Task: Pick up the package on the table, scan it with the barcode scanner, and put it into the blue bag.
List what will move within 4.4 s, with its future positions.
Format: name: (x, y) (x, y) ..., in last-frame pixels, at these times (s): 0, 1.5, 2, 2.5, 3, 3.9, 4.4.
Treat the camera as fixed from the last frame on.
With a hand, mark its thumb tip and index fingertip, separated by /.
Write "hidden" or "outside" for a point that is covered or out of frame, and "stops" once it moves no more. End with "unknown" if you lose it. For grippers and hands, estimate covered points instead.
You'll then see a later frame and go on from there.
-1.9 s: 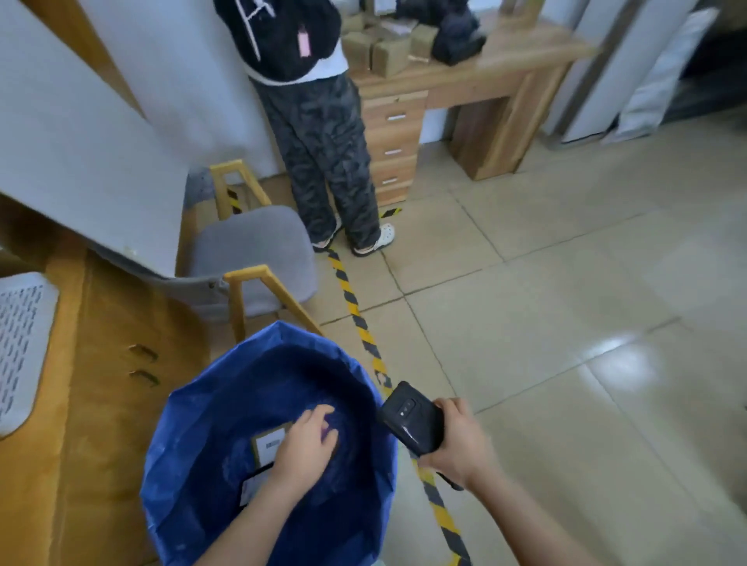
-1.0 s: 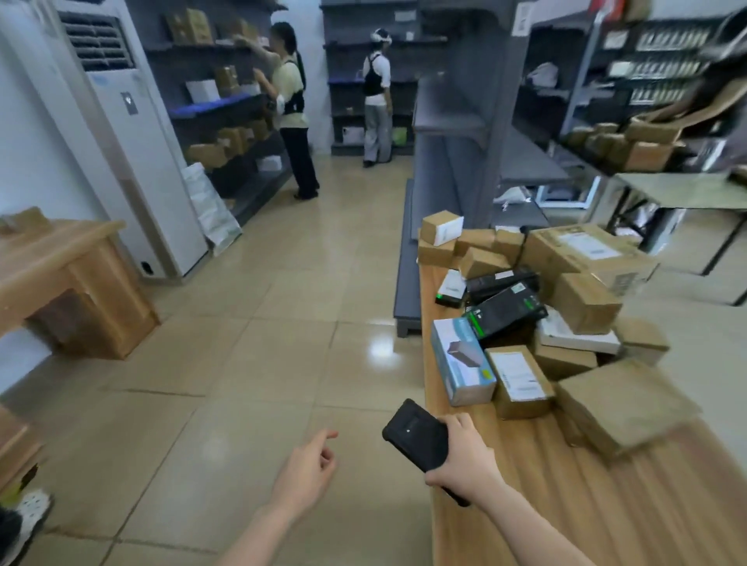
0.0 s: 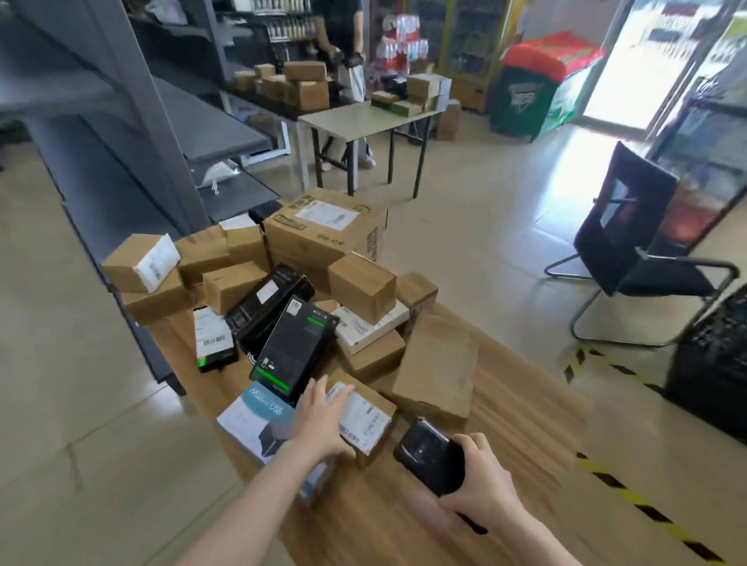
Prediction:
black handheld barcode scanner: (432, 457) (537, 538) (534, 524) (506, 493) (441, 457) outside hidden
small brown cardboard box with white label: (358, 418) (420, 469) (420, 466) (406, 459) (372, 487) outside hidden
left hand: (359, 447)/(349, 381) (399, 502)/(418, 438) (392, 488)/(422, 430) (384, 490)/(404, 424) (370, 559)/(361, 471) unknown
right hand: (435, 500)/(445, 438) outside/(549, 504) outside/(550, 489) (519, 542)/(519, 468) (460, 505)/(443, 426) outside unknown

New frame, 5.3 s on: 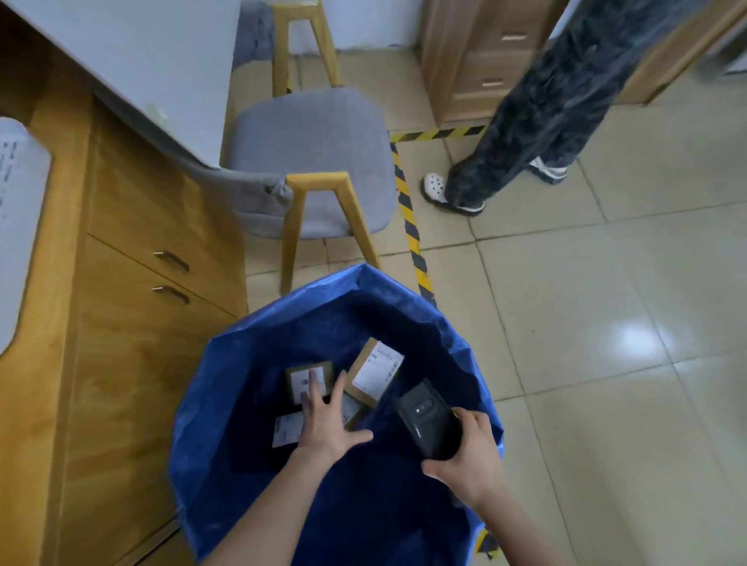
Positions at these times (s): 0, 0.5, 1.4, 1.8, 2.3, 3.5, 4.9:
black handheld barcode scanner: (428, 420) (489, 446) outside hidden hidden hidden hidden
left hand: (370, 432)/(341, 369) (389, 435)/(379, 385) outside outside outside outside outside
right hand: (423, 468)/(445, 413) (495, 516)/(511, 435) outside unknown

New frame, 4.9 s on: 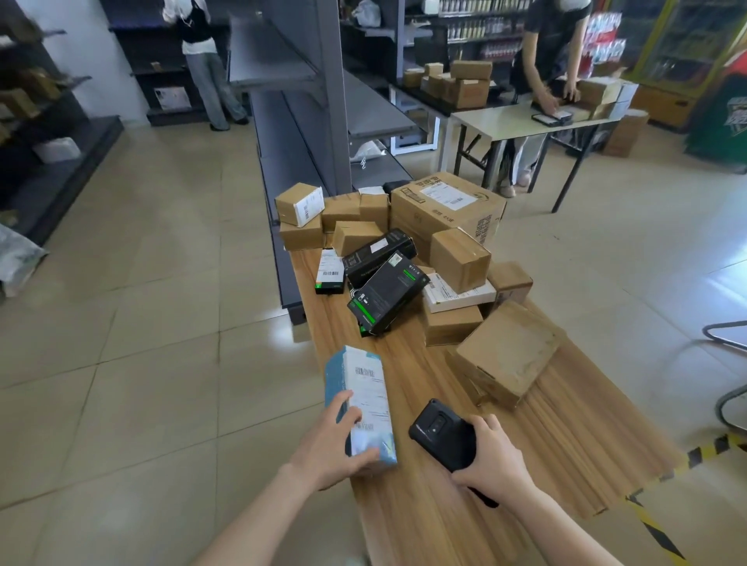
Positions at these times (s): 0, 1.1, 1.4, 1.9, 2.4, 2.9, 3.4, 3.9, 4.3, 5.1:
black handheld barcode scanner: (445, 436) (466, 429) (470, 420) (456, 411) (352, 435) outside outside outside outside outside
light blue and white USB product box: (361, 408) (379, 416) (382, 400) (372, 395) (260, 470) outside hidden hidden outside outside
left hand: (379, 450)/(360, 419) (344, 440)/(366, 384) (341, 407)/(373, 367) (333, 410)/(359, 363) (245, 537)/(217, 473) outside unknown
right hand: (448, 478)/(459, 423) (477, 460)/(477, 402) (485, 450)/(477, 390) (466, 441)/(469, 381) (365, 474)/(360, 419) outside outside outside outside outside

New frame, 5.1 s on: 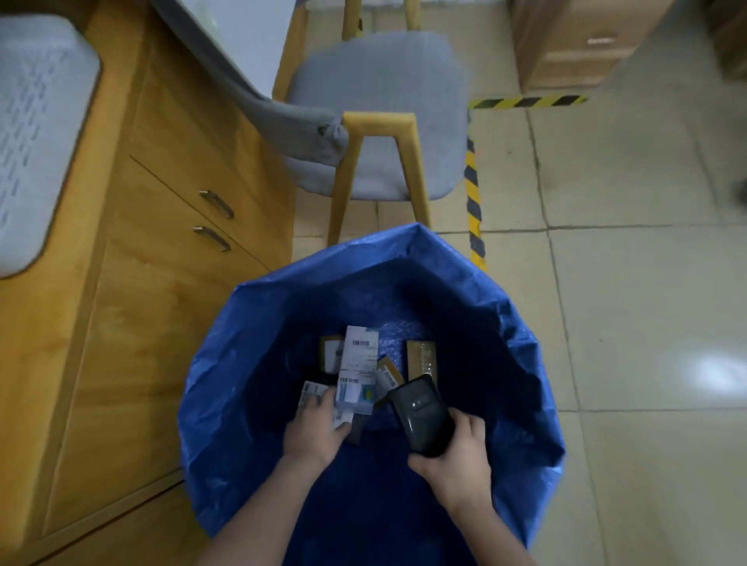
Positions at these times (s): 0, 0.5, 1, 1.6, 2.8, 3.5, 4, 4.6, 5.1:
black handheld barcode scanner: (421, 414) outside hidden hidden hidden hidden hidden hidden hidden
left hand: (347, 421)/(335, 388) (449, 496)/(441, 449) outside unknown
right hand: (410, 459)/(442, 411) outside unknown

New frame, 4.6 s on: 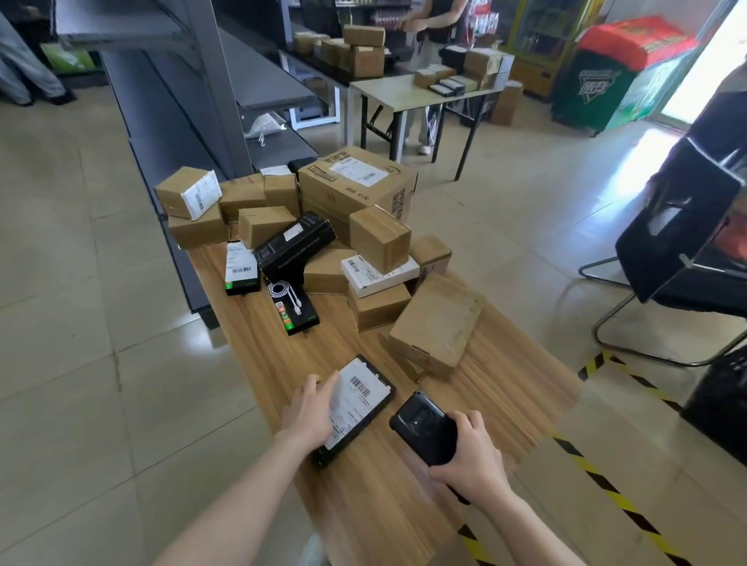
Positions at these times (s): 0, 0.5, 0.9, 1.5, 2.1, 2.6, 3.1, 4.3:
black handheld barcode scanner: (425, 429) (401, 404) (386, 393) (384, 387) (350, 383) outside outside hidden
black box with green stripe and shipping label: (351, 405) (332, 386) (318, 375) (306, 362) (268, 387) outside outside hidden
left hand: (329, 418)/(335, 370) (308, 410)/(329, 362) (289, 395)/(314, 345) (271, 373)/(305, 332) (259, 432)/(240, 377) outside outside unknown
right hand: (423, 469)/(441, 416) (392, 432)/(420, 394) (371, 413)/(404, 376) (391, 415)/(400, 360) (349, 422)/(361, 364) outside/(220, 540) outside unknown

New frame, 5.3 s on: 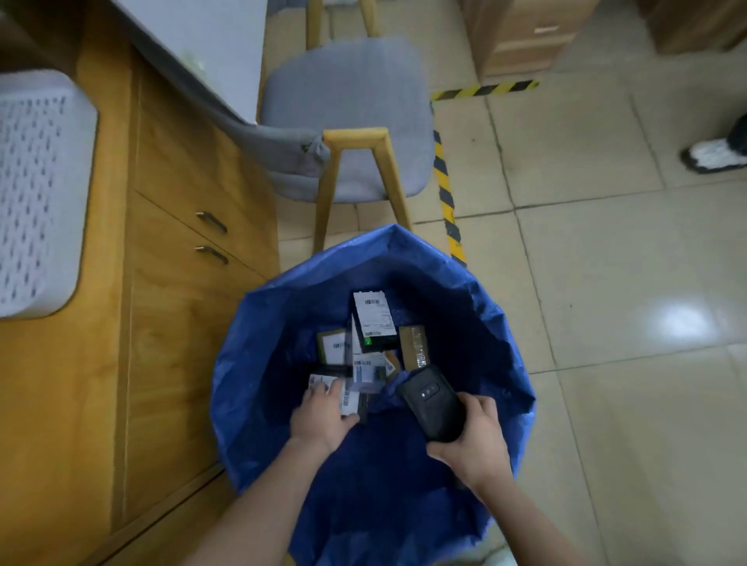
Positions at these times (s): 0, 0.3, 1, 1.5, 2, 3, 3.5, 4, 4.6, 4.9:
black handheld barcode scanner: (433, 404) (506, 431) outside hidden hidden outside outside hidden hidden outside
left hand: (356, 411)/(342, 378) (403, 409)/(393, 387) outside outside outside outside outside unknown
right hand: (428, 450)/(450, 398) (505, 499)/(525, 429) outside unknown

